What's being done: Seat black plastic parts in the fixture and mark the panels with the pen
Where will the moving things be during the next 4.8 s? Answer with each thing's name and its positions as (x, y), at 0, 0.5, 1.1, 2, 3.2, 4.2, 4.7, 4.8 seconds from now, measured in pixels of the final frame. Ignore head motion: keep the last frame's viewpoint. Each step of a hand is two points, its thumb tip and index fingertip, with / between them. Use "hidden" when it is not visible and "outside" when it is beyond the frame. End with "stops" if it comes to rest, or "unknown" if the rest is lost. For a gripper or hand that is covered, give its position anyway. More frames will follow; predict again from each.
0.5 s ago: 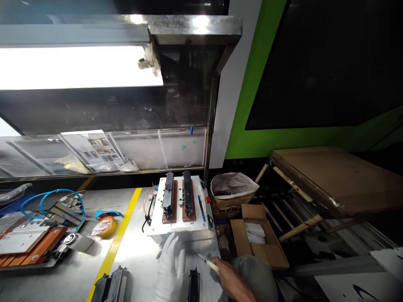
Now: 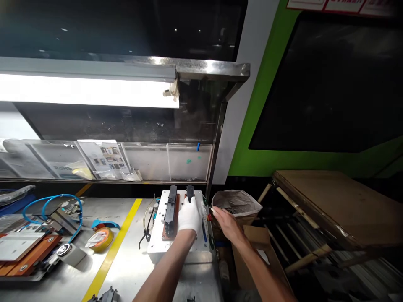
blue marker pen: (204, 232) (204, 232) (204, 232) (204, 232) (204, 232) (204, 232) (202, 222) (205, 219)
silver utility knife: (208, 206) (197, 199) (195, 195) (194, 201) (185, 212) (199, 296) outside outside
left hand: (195, 207)/(193, 200) (192, 209)/(192, 200) (194, 210)/(193, 198) (194, 213)/(190, 203) (187, 225)/(192, 210) unknown
right hand: (215, 213)/(211, 207) (200, 201)/(193, 199) (201, 198)/(193, 199) (205, 205)/(195, 200) (202, 213)/(191, 211) (208, 297)/(205, 284) (204, 229)/(207, 219) (205, 228)/(205, 218)

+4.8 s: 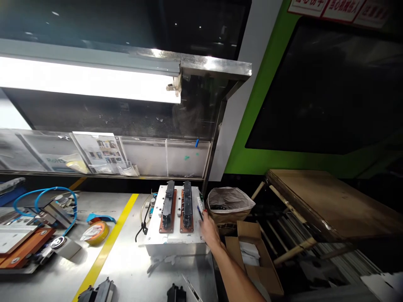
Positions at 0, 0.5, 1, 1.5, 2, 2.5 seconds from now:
blue marker pen: (201, 213) (249, 280) outside outside outside outside
black plastic panel with silver face: (176, 294) outside outside outside outside outside
right hand: (201, 221)/(201, 212) (244, 274)/(240, 265) outside outside outside/(244, 298) outside

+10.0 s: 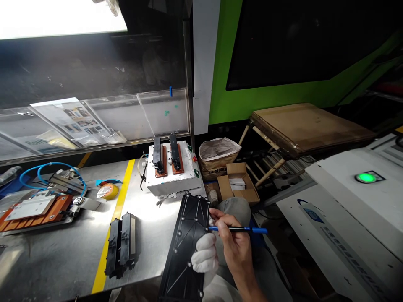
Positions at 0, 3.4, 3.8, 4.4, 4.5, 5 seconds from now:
blue marker pen: (238, 229) (224, 258) (207, 280) (235, 251) (234, 244) (230, 225)
black plastic panel with silver face: hidden hidden hidden (168, 238) (165, 240) (147, 234)
right hand: (219, 221)/(213, 228) (202, 255)/(202, 268) (182, 285)/(176, 282) (216, 239)/(207, 233) (218, 232)/(209, 232) (215, 221)/(215, 211)

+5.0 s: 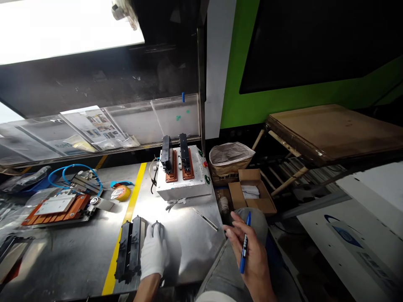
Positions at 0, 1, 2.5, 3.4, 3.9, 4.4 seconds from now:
blue marker pen: (246, 242) (219, 196) (213, 184) (240, 213) (284, 219) (287, 218)
black plastic panel with silver face: (166, 153) (166, 153) (166, 153) (161, 150) (216, 234) (234, 247)
left hand: (160, 237)/(157, 226) (192, 141)/(187, 136) (188, 142)/(188, 141) (168, 153)/(154, 144) (217, 223)/(210, 210) (239, 244)/(234, 220)
right hand: (228, 235)/(228, 223) (219, 195)/(216, 189) (215, 185)/(212, 179) (236, 206)/(232, 201) (268, 211)/(259, 214) (268, 211)/(261, 218)

